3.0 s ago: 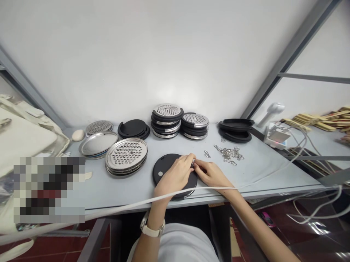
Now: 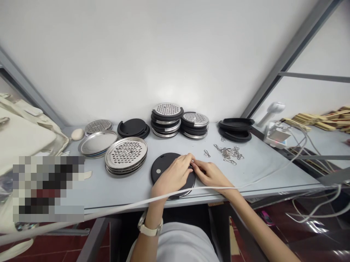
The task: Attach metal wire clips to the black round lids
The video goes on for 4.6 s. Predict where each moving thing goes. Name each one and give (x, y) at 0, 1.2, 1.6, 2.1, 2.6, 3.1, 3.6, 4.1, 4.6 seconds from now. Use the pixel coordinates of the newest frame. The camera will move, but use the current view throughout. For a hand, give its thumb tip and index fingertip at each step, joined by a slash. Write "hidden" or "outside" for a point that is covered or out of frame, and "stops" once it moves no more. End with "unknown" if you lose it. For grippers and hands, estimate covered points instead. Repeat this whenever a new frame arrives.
right hand: (193, 165)/(191, 171) (193, 165)/(189, 168) (193, 166)/(193, 172) (195, 165)/(196, 172) (194, 166)/(194, 173) (194, 166)/(191, 170) (193, 165)/(193, 171) (195, 162)/(199, 169) (193, 164)/(190, 169)

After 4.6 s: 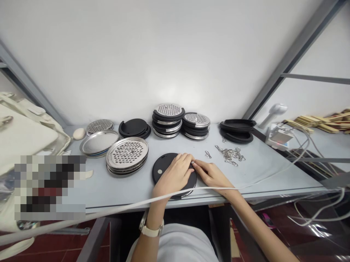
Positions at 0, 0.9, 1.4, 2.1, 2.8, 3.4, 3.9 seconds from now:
left hand: (193, 169)/(196, 167) (191, 169)/(198, 167) (190, 169)/(199, 166) (190, 170)/(201, 161) (190, 170)/(199, 164) stops
right hand: (194, 165)/(191, 170) (197, 169)/(204, 178) stops

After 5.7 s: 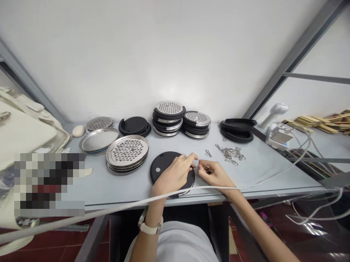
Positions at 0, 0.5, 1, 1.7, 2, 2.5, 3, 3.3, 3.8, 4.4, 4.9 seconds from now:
right hand: (198, 168)/(205, 174) (198, 160)/(203, 169) (194, 166)/(199, 175) stops

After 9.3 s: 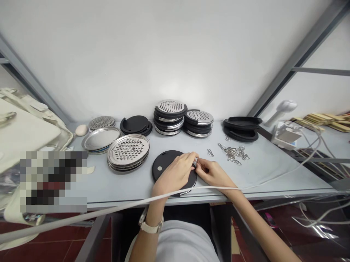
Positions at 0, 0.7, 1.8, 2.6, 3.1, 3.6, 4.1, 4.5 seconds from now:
metal wire clip: (195, 161) (195, 161) (192, 161) (195, 159) (197, 154) (195, 160) stops
left hand: (192, 167)/(202, 162) (191, 166)/(201, 162) (183, 192)/(183, 171) (184, 189)/(184, 170) (184, 189)/(186, 171) (187, 192)/(187, 176) stops
right hand: (197, 167)/(202, 172) (197, 168)/(203, 172) (194, 162)/(198, 169) (197, 162)/(198, 167) (200, 158)/(201, 162) (196, 160)/(199, 168) stops

